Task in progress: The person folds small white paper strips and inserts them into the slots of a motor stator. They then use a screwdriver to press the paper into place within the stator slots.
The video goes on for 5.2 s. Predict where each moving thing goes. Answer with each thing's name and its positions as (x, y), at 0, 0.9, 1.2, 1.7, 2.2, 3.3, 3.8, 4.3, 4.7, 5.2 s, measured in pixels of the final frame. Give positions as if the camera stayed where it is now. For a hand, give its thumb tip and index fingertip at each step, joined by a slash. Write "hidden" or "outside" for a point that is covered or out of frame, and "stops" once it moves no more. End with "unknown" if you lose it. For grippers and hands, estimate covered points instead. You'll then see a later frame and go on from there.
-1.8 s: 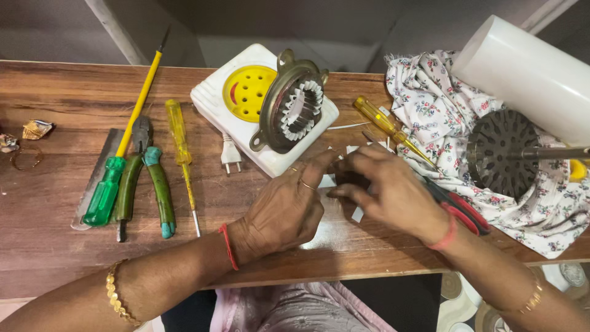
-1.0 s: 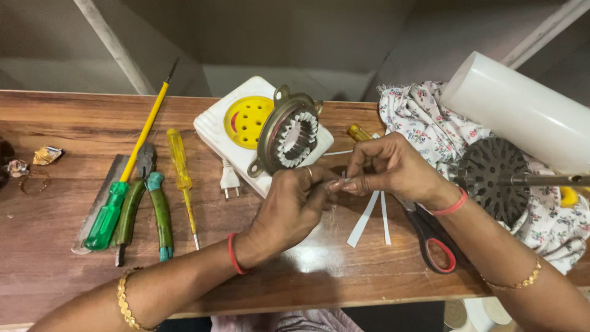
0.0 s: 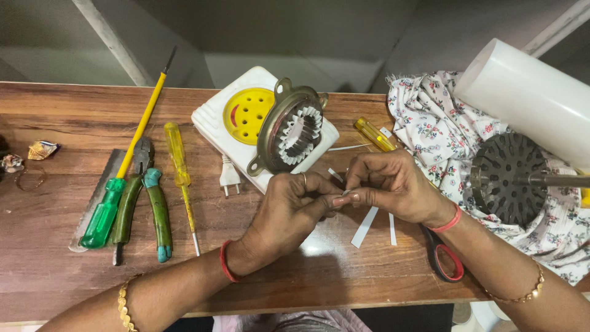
small white paper piece: (346, 194) (342, 199) (340, 201) (342, 203) (347, 189) (335, 206) (334, 204) (331, 211) (332, 218) (332, 220)
left hand: (341, 199)/(344, 202) (335, 204)/(339, 207) (334, 207)/(335, 210) (340, 208)/(337, 212) (337, 207)/(343, 195) (331, 197)/(340, 196) (335, 198)/(336, 195) (334, 197)/(331, 201) (314, 217)/(329, 203) (332, 208)/(327, 216)
right hand: (352, 199)/(353, 195) (346, 207)/(348, 205) (345, 210)/(347, 206) (352, 213)/(349, 206) (352, 194)/(358, 188) (346, 205)/(351, 205) (339, 207)/(355, 206) (339, 209)/(351, 213) (340, 219)/(350, 218) (343, 227)/(351, 223)

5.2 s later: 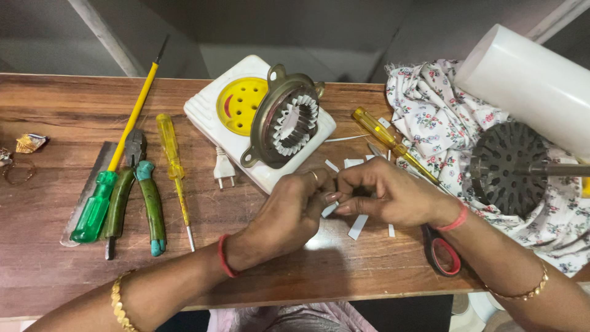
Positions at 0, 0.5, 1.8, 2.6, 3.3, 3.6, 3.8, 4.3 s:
small white paper piece: (329, 209) (332, 204) (330, 195) (330, 195) (330, 195) (330, 196) (330, 195) (327, 204)
red and black scissors: (435, 240) (437, 244) (439, 207) (428, 198) (430, 206) (432, 212) (434, 210) (425, 207)
left hand: (329, 197)/(324, 205) (323, 197)/(334, 185) (322, 253)/(317, 239) (320, 261)/(314, 249) (328, 263)/(314, 252) (325, 264)/(318, 249) (323, 263)/(315, 251) (307, 248)/(325, 165)
right hand: (340, 216)/(349, 212) (398, 185)/(394, 153) (370, 213)/(352, 187) (370, 212)/(355, 200) (367, 211)/(348, 191) (366, 209)/(348, 192) (371, 208)/(357, 194) (367, 217)/(356, 203)

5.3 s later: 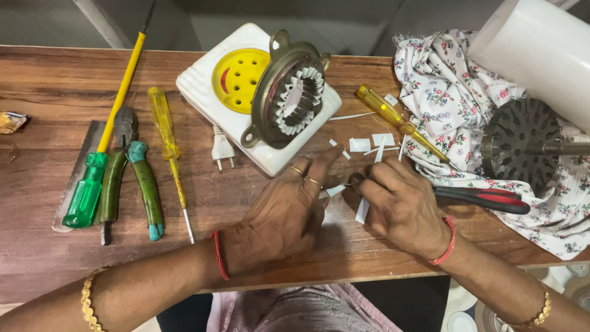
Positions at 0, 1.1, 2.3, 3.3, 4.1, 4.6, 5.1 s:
red and black scissors: (454, 194) (455, 193) (452, 195) (450, 196) (453, 195) (454, 195) (519, 196)
left hand: (312, 210)/(331, 142) (318, 190)/(346, 143) (330, 190)/(355, 152) (323, 193)/(351, 147) (323, 195)/(352, 146) (325, 197)/(353, 148) (318, 197)/(358, 150)
right hand: (375, 197)/(357, 180) (374, 196)/(357, 180) (378, 207)/(369, 198) (378, 207)/(370, 199) (377, 208)/(374, 204) (378, 216)/(374, 208) (422, 133)/(413, 124)

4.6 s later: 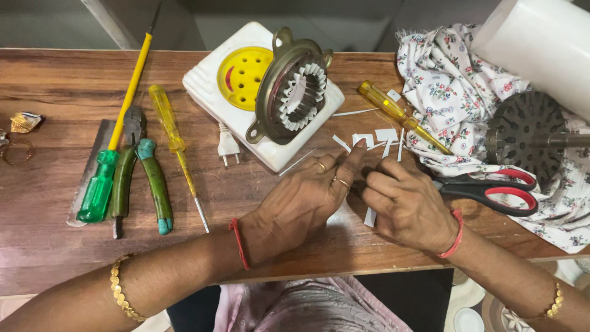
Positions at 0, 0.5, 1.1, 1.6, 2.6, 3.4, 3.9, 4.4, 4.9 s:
small white paper piece: hidden (343, 187) (346, 183) (341, 157) (334, 159) (332, 175) (338, 170) hidden hidden
red and black scissors: (458, 187) (522, 187) (448, 153) stops
left hand: (329, 190)/(357, 140) (322, 191)/(361, 143) (335, 176)/(352, 124) (325, 170)/(334, 162) (331, 161)/(323, 162) (327, 170)/(327, 171) (333, 178)/(332, 170) (329, 174)/(331, 164) (329, 172)/(333, 167)
right hand: (381, 209)/(377, 201) (426, 126)/(416, 117) (357, 187)/(358, 182) (352, 158)/(348, 156) (347, 174)/(339, 148) (343, 173)/(343, 163) (353, 172)/(349, 169) (349, 171)/(351, 167) (339, 179)/(350, 180)

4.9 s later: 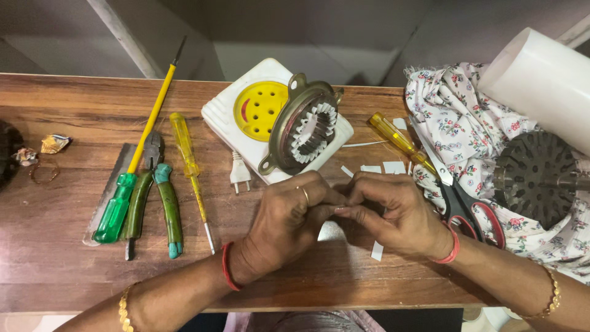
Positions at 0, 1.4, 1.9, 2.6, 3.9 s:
small white paper piece: hidden (341, 160) (337, 126) (334, 123) hidden
left hand: (336, 207)/(340, 203) (326, 201)/(296, 146) (297, 126)/(302, 105) stops
right hand: (346, 213)/(357, 214) (358, 168)/(353, 168) (355, 153)/(344, 147) (344, 146)/(340, 137) (336, 160)/(332, 157)

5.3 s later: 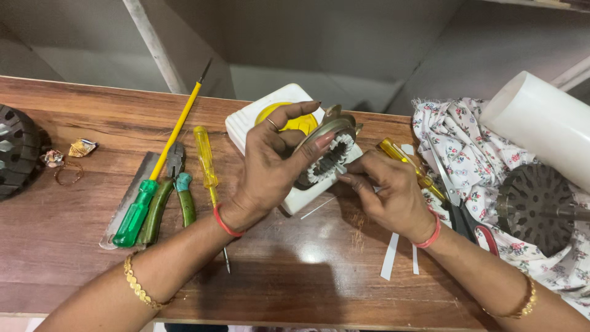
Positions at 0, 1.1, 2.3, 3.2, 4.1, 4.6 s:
yellow tester screwdriver: (415, 173) (415, 173) (415, 173) (390, 150) (427, 185) (427, 185)
white and yellow extension box: (288, 132) (289, 149) stops
left hand: (327, 140)/(319, 104) (313, 138)/(309, 116) (316, 143)/(314, 125) (310, 136)/(309, 118) (312, 139)/(311, 123) (312, 139)/(313, 124)
right hand: (348, 178)/(350, 175) (348, 173)/(353, 178) (339, 174)/(351, 173) (387, 157)/(397, 139) (341, 171)/(351, 146) (340, 171)/(352, 153)

